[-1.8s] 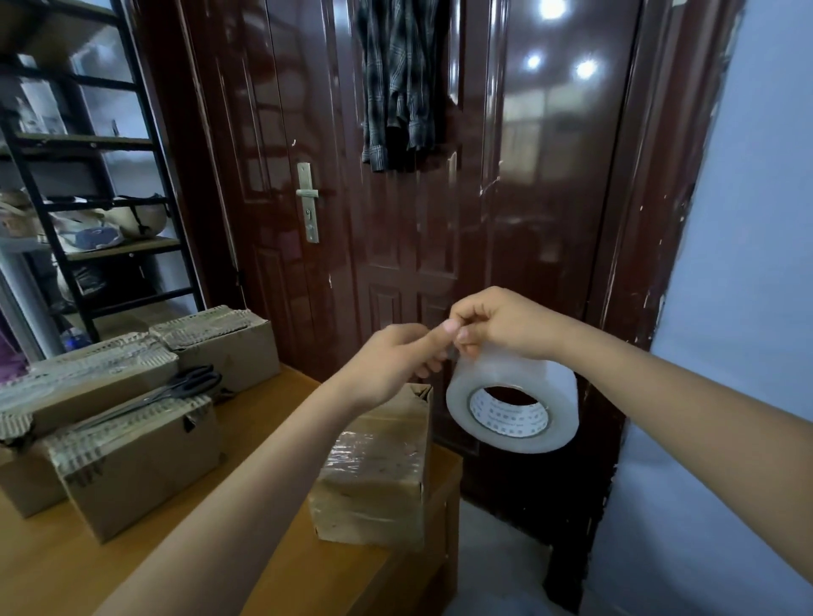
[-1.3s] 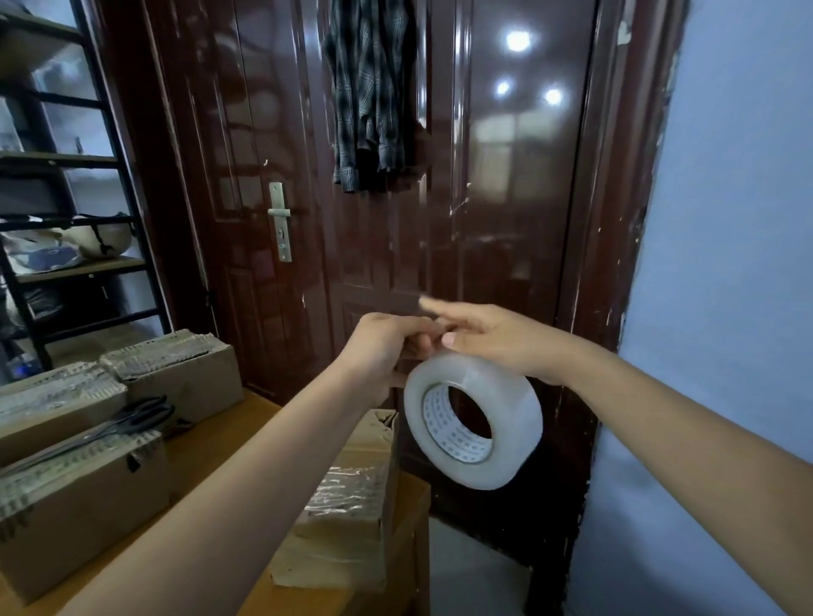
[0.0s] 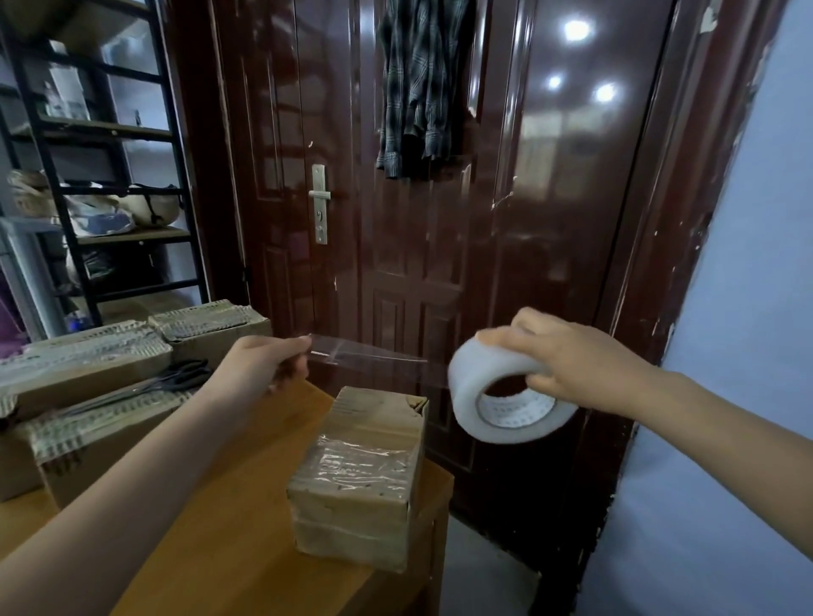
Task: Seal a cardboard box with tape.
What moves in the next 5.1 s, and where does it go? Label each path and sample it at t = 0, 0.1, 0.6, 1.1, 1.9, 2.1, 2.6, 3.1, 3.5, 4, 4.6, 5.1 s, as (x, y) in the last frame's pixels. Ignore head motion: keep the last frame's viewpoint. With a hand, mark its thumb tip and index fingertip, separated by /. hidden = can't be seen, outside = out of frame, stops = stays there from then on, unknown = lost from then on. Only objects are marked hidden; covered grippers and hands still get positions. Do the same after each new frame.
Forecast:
roll of clear packing tape: (511, 391) (522, 412) (527, 412) (519, 444) (494, 455) (482, 449) (483, 450) (481, 370) (415, 353) (331, 331) (351, 330) (372, 340)
small taped cardboard box: (361, 478) (361, 478) (361, 478) (361, 478) (361, 478) (361, 478) (362, 481) (370, 440) (346, 445) (311, 445) (308, 449) (312, 442)
left hand: (311, 337)/(304, 368) (302, 348)/(294, 380) (295, 360)/(284, 389) (297, 376)/(282, 403) (329, 430)/(324, 455) (329, 441)/(324, 453) (336, 444)/(325, 411) (298, 352)/(310, 356) (417, 436)/(383, 379) (359, 416)/(327, 389) (354, 411)/(320, 368) (347, 411)/(319, 374)
right hand: (521, 366)/(469, 326) (520, 379)/(461, 349) (532, 386)/(503, 353) (526, 433)/(488, 388) (488, 426)/(451, 403) (471, 405)/(435, 394) (467, 411)/(429, 395) (444, 334)/(405, 326) (375, 326)/(353, 329) (339, 327)/(322, 262) (371, 343)/(382, 278) (389, 337)/(344, 272)

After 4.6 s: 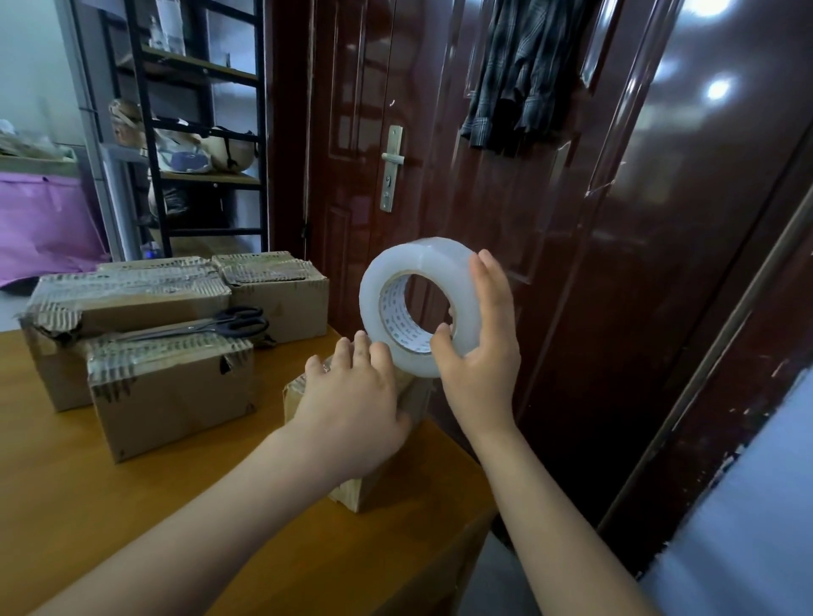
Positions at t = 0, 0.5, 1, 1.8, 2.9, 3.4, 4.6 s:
roll of clear packing tape: (423, 306) (447, 322) (600, 518) (507, 475) (439, 326) (432, 324) (550, 487)
small taped cardboard box: (358, 432) (362, 425) (369, 421) (377, 442) (383, 439) (389, 445) (387, 430)
left hand: (411, 397)/(379, 341) (402, 395)/(376, 348) (401, 385)/(376, 360) (446, 435)/(441, 373) (428, 409)/(389, 363) (424, 406)/(379, 358) (398, 359)/(385, 394)
right hand: (442, 325)/(471, 253) (468, 323)/(429, 237) (596, 485)/(500, 451) (506, 434)/(432, 393) (452, 214)/(447, 268) (439, 341)/(455, 260) (540, 464)/(461, 414)

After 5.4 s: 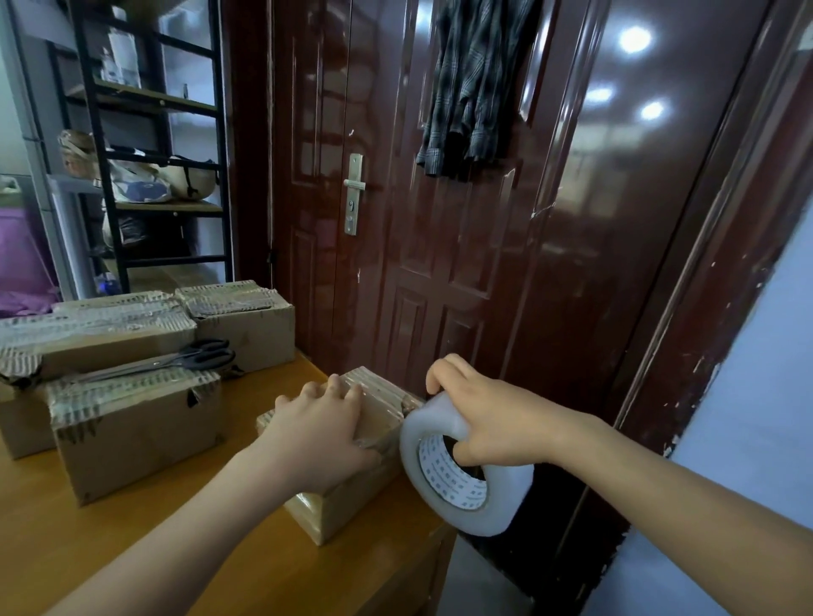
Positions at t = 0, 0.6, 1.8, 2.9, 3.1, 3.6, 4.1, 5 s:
roll of clear packing tape: (465, 466) (408, 337) (408, 348) (473, 497) (477, 492) (461, 456) (460, 540) (463, 540)
small taped cardboard box: (340, 457) (338, 428) (331, 431) (334, 475) (334, 472) (333, 467) (342, 467) (348, 475)
left hand: (384, 451)/(362, 379) (348, 376)/(357, 359) (350, 409)/(320, 359) (404, 461)/(384, 387) (378, 477)/(383, 371) (374, 468)/(361, 364) (380, 472)/(381, 366) (388, 483)/(394, 384)
right hand: (457, 448)/(433, 405) (325, 251)/(357, 274) (408, 347)/(393, 262) (446, 464)/(384, 415) (450, 462)/(387, 415) (431, 412)/(393, 387) (423, 502)/(389, 437) (458, 561)/(539, 505)

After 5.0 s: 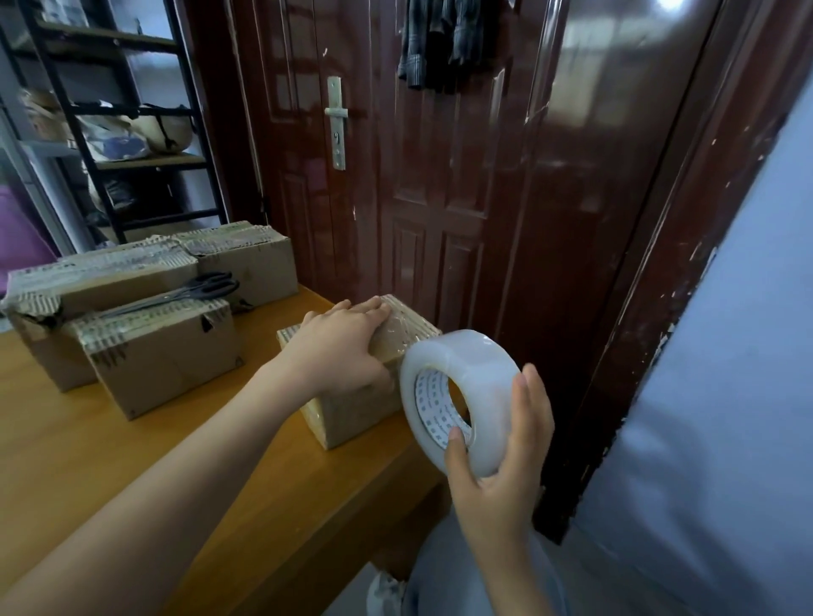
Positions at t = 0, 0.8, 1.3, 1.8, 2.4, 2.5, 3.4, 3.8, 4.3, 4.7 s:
roll of clear packing tape: (460, 404) (402, 248) (392, 243) (449, 280) (522, 410) (502, 374) (422, 346) (409, 267) (333, 240) (337, 241)
small taped cardboard box: (358, 375) (373, 358) (366, 364) (370, 356) (368, 341) (356, 334) (331, 349) (335, 345) (323, 358) (331, 355)
left hand: (394, 377)/(391, 293) (383, 312)/(382, 304) (400, 336)/(376, 281) (401, 333)/(367, 289) (386, 304)/(349, 310) (364, 287)/(335, 309) (370, 337)/(340, 299) (355, 314)/(354, 317) (371, 313)/(314, 287) (352, 338)/(298, 317)
right hand: (458, 424)/(524, 365) (395, 207)/(404, 153) (389, 268)/(403, 201) (461, 286)/(436, 192) (498, 392)/(434, 355) (483, 358)/(417, 318) (434, 346)/(426, 294) (364, 224)/(349, 190) (347, 233)/(346, 181) (360, 260)/(329, 184)

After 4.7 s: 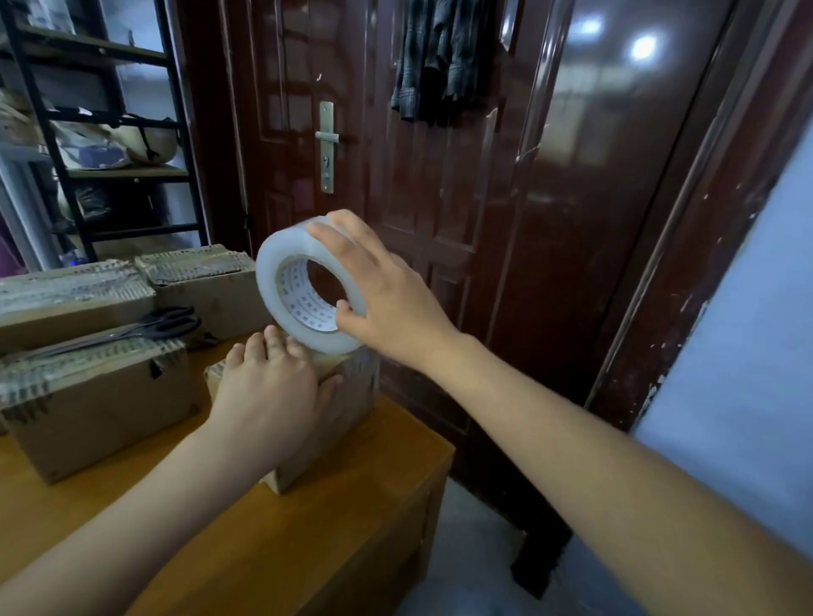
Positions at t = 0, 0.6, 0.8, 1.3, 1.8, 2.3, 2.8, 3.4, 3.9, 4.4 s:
roll of clear packing tape: (314, 286) (499, 485) (484, 456) (439, 425) (444, 344) (341, 280) (315, 275) (456, 436) (450, 450) (414, 336)
small taped cardboard box: (300, 409) (307, 400) (316, 392) (312, 414) (328, 413) (309, 393) (296, 395) (308, 390) (317, 391) (319, 414)
left hand: (326, 391)/(265, 363) (337, 363)/(291, 337) (332, 340)/(293, 363) (334, 354)/(320, 319) (353, 383)/(356, 350) (328, 352)/(309, 335) (328, 368)/(284, 325) (332, 361)/(288, 325) (338, 362)/(298, 326) (303, 339)/(308, 341)
right hand: (339, 306)/(307, 224) (513, 457)/(420, 422) (498, 429)/(409, 394) (443, 402)/(368, 374) (398, 304)/(341, 238) (302, 176)/(313, 209) (323, 292)/(329, 229) (470, 441)/(399, 374) (446, 434)/(379, 368) (388, 302)/(339, 273)

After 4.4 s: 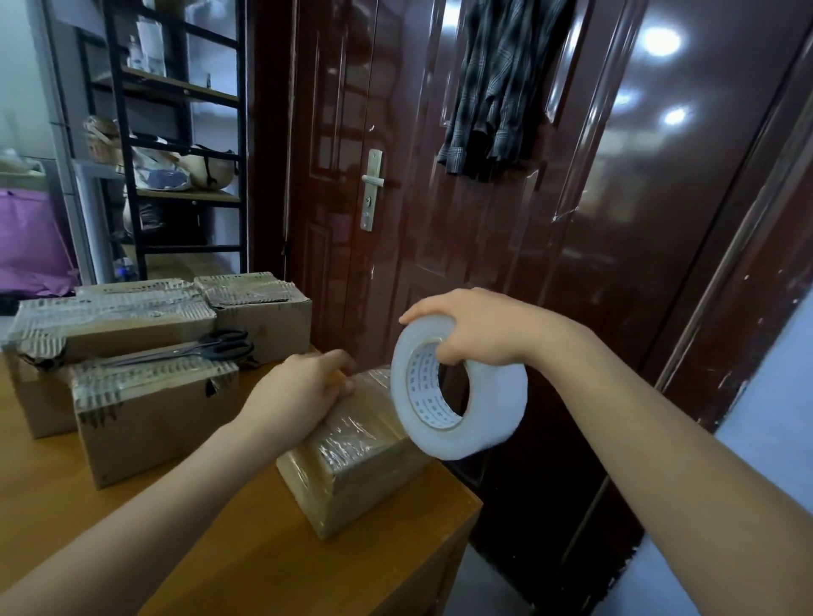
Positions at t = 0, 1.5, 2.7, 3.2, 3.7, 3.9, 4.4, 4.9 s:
roll of clear packing tape: (457, 386) (547, 580) (485, 488) (464, 473) (457, 486) (459, 487) (465, 485) (482, 426)
left hand: (347, 375)/(350, 377) (406, 442)/(360, 378) (386, 440)/(382, 388) (390, 444)/(396, 373) (386, 447)/(413, 384) (388, 428)/(428, 373) (414, 448)/(398, 365) (376, 420)/(373, 378)
right hand: (436, 351)/(392, 319) (544, 565)/(459, 476) (469, 470)/(405, 398) (455, 457)/(403, 398) (447, 475)/(408, 407) (450, 476)/(411, 412) (455, 466)/(414, 399) (449, 394)/(427, 325)

